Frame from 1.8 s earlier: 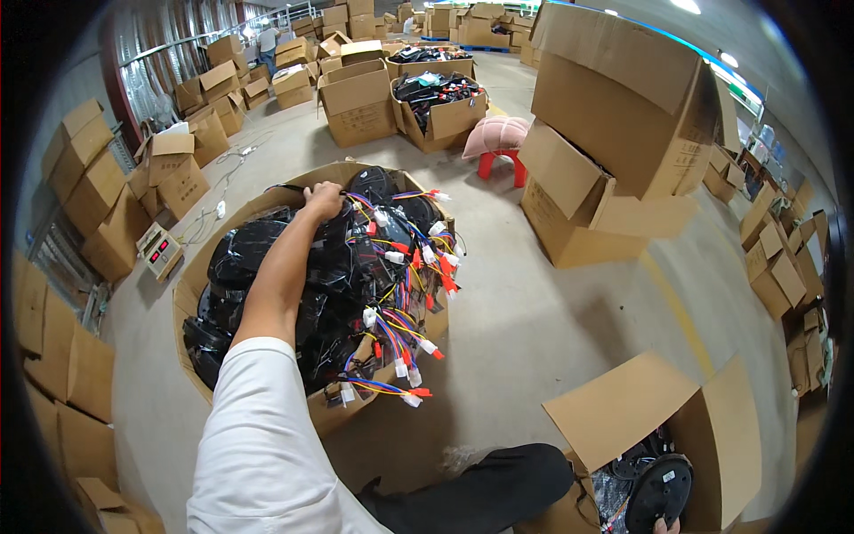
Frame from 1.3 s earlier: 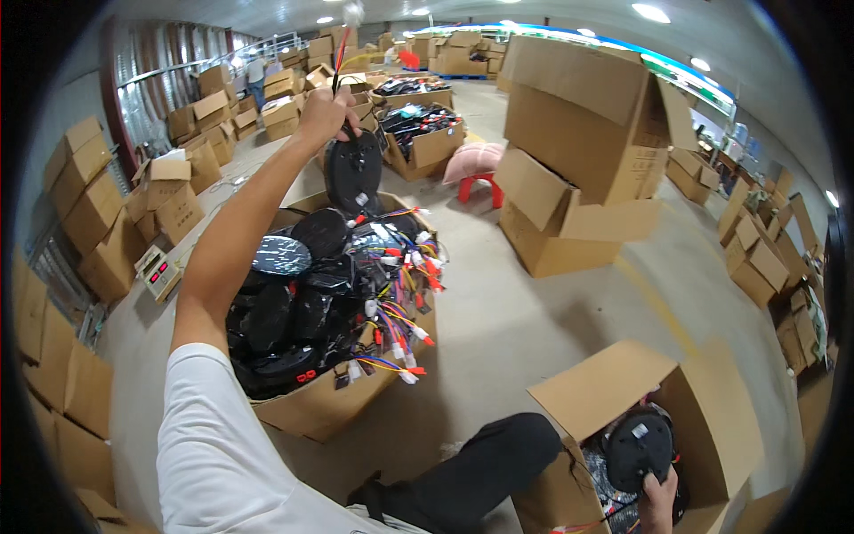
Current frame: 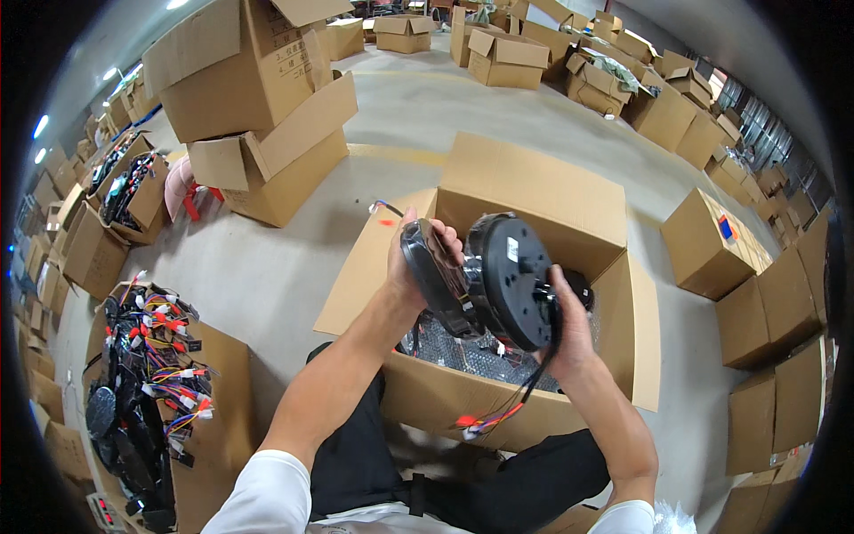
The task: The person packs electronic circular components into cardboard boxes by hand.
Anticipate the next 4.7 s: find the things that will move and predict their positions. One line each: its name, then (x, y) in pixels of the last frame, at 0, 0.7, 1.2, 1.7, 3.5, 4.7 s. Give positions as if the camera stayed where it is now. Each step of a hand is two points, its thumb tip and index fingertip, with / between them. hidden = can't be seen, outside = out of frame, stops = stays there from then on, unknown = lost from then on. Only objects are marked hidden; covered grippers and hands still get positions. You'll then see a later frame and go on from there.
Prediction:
black oval electronic unit with wires: (511, 282) (462, 303) (497, 269) (476, 334) (494, 311) (477, 315)
black oval electronic unit with wires: (438, 279) (434, 303) (474, 265) (464, 357) hidden hidden
left hand: (409, 207)/(437, 230) (396, 214)/(445, 254) (501, 295)/(477, 250) (478, 300)/(479, 287) (461, 334)/(460, 333) (99, 405)/(85, 410)
right hand: (551, 274)/(518, 273) (489, 278)/(452, 293) (527, 272)/(496, 272) (492, 325)/(497, 291) (501, 320)/(496, 324) (506, 312)/(515, 313)

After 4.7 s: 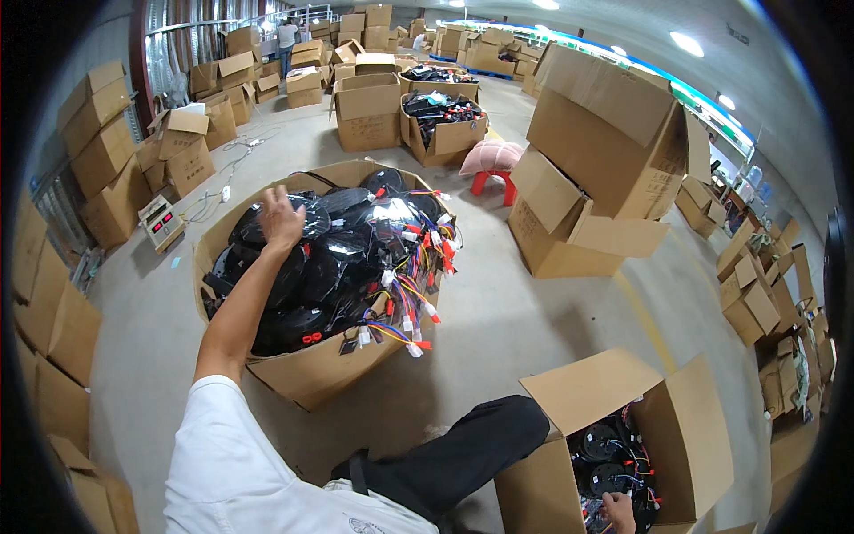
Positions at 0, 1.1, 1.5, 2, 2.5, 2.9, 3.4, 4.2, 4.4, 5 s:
black oval electronic unit with wires: (344, 203) (398, 144) (519, 144) (654, 439) (684, 493) (672, 481) (644, 484) (626, 489) stops
black oval electronic unit with wires: hidden hidden hidden (340, 215) (341, 201) (351, 168) (329, 115) (350, 130) (338, 135) (318, 165)
left hand: (301, 207)/(282, 190) (390, 113)/(392, 114) (512, 71)/(528, 74) (596, 342)/(607, 345) (345, 219)/(344, 208) (348, 148)/(330, 153) (341, 101)/(321, 95) (353, 126)/(341, 110) (338, 144)/(325, 128) (333, 146)/(320, 135)
right hand: (602, 492)/(603, 498) (598, 508)/(599, 512) (617, 466)/(621, 458) (667, 472)/(654, 432) (688, 506)/(678, 488) (667, 499)/(670, 485) (652, 498)/(662, 482) (640, 505)/(648, 485) (640, 506)/(648, 486) (634, 511)/(641, 487)

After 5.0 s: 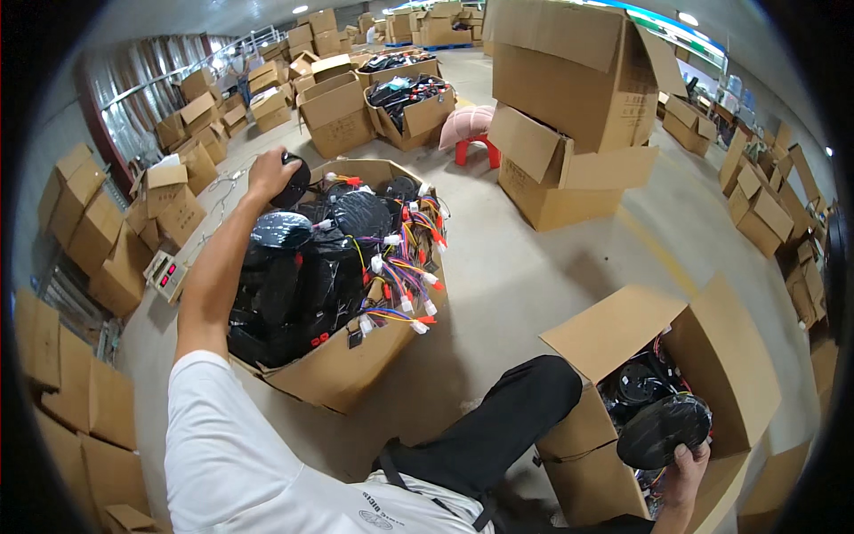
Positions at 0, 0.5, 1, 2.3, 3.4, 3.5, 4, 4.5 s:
black oval electronic unit with wires: (663, 430) (661, 434) (655, 434) (654, 446) (619, 434) (597, 424) (547, 455) (550, 491)
black oval electronic unit with wires: (287, 180) (280, 134) (284, 119) (311, 101) (600, 290) (593, 349) (559, 455) (565, 497)
left hand: (298, 159)/(284, 153) (290, 114)/(274, 109) (285, 93)/(274, 89) (304, 60)/(288, 53) (513, 255)/(529, 251) (529, 331)/(546, 323) (515, 471)/(520, 445) (464, 368)/(460, 356)
right hand: (679, 450)/(682, 423) (677, 450)/(679, 425) (672, 450)/(673, 425) (667, 461)/(668, 438) (644, 422)/(634, 411) (631, 411)/(616, 405) (569, 462)/(585, 436) (581, 505)/(592, 478)

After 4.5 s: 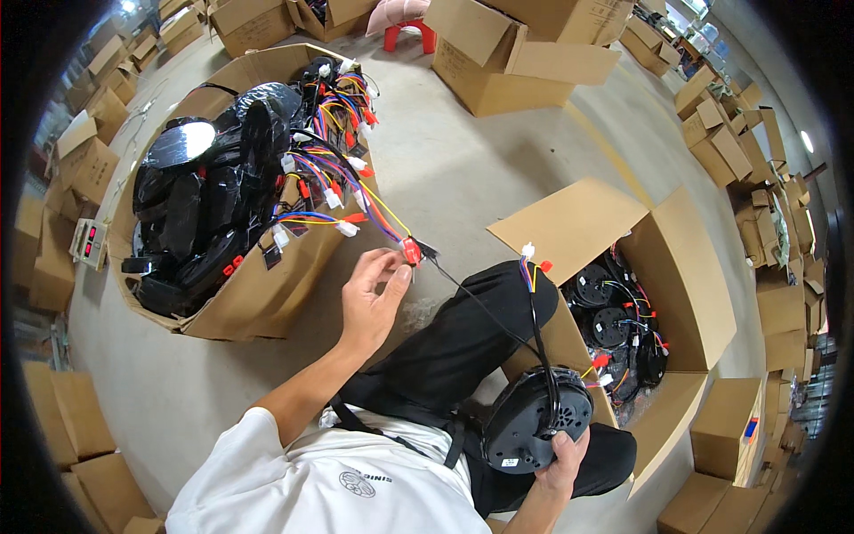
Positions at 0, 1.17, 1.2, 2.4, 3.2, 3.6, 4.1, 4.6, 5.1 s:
black oval electronic unit with wires: (523, 414) (547, 427) (547, 425) (745, 322) (611, 375) (610, 382) hidden hidden hidden
black oval electronic unit with wires: (540, 421) (569, 436) (571, 435) (783, 378) (632, 363) (629, 368) (616, 351) (639, 368) (631, 370)
black oval electronic unit with wires: (259, 138) hidden hidden hidden hidden hidden hidden hidden (241, 149)
left hand: (407, 273)/(401, 258) (463, 317)/(469, 309) (458, 310)/(464, 302) (727, 348)/(725, 336) (566, 333)/(573, 328) (577, 347)/(593, 337) (596, 353)/(599, 341) (347, 127)/(309, 84) (255, 119)/(222, 92)
right hand: (561, 433)/(565, 396) (585, 444)/(587, 416) (586, 443)/(586, 416) (773, 376)/(761, 343) (629, 368)/(615, 367) (626, 373)/(612, 371) (624, 371)/(608, 367) (632, 367)/(636, 376) (637, 339)/(637, 339)

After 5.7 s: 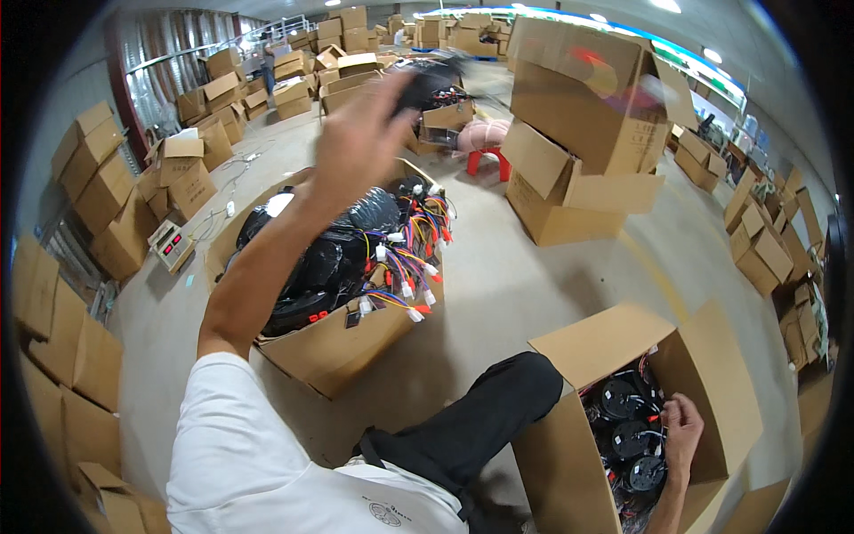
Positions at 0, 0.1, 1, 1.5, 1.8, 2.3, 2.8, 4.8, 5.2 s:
black oval electronic unit with wires: (424, 85) (533, 149) (675, 415) (671, 397) (765, 359) (670, 423) (661, 435) (647, 474) (646, 471)
black oval electronic unit with wires: (282, 206) (282, 206) (300, 212) (307, 48) (611, 150) (634, 419) (652, 431) hidden hidden
left hand: (415, 122)/(411, 81) (482, 180)/(503, 152) (294, 209)/(272, 211) (284, 35)/(294, 24) (624, 110)/(621, 112) (686, 371)/(676, 405) (691, 395)/(685, 409) (615, 456)/(616, 455) (643, 406)/(654, 386)
right hand: (677, 404)/(674, 399) (709, 385)/(704, 376) (686, 422)/(673, 414) (689, 407)/(673, 397) (763, 388)/(765, 377) (679, 447)/(695, 431) (687, 455)/(694, 439) (632, 509)/(618, 512) (616, 516)/(613, 508)

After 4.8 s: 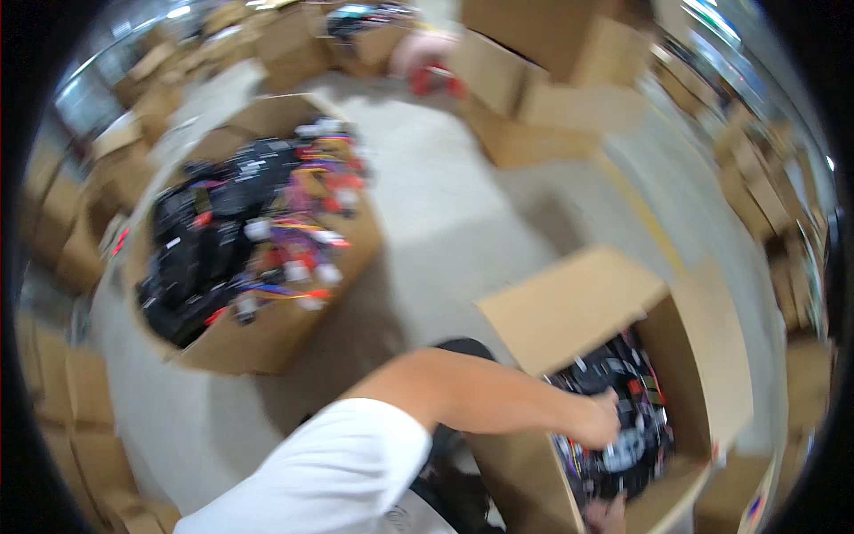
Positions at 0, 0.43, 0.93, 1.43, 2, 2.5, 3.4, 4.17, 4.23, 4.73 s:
black oval electronic unit with wires: (177, 185) (177, 185) (185, 184) (174, 162) (75, 114) (165, 141) (700, 383) (685, 411) (685, 417) (665, 397)
black oval electronic unit with wires: (264, 163) (264, 163) (264, 163) (264, 163) (264, 163) (264, 163) (252, 154) (234, 97) (221, 97) (155, 29)
left hand: (583, 436)/(585, 433) (609, 413)/(627, 385) (176, 190)/(172, 173) (167, 172)/(161, 159) (84, 133)/(64, 119) unknown
right hand: (612, 472)/(597, 473) (594, 483)/(590, 473) (618, 486)/(613, 492) (636, 474)/(633, 473) (530, 363)/(530, 340) (114, 124)/(219, 149) (711, 423)/(706, 394) (695, 435)/(692, 409) (696, 438)/(693, 413) (680, 417)/(676, 395)

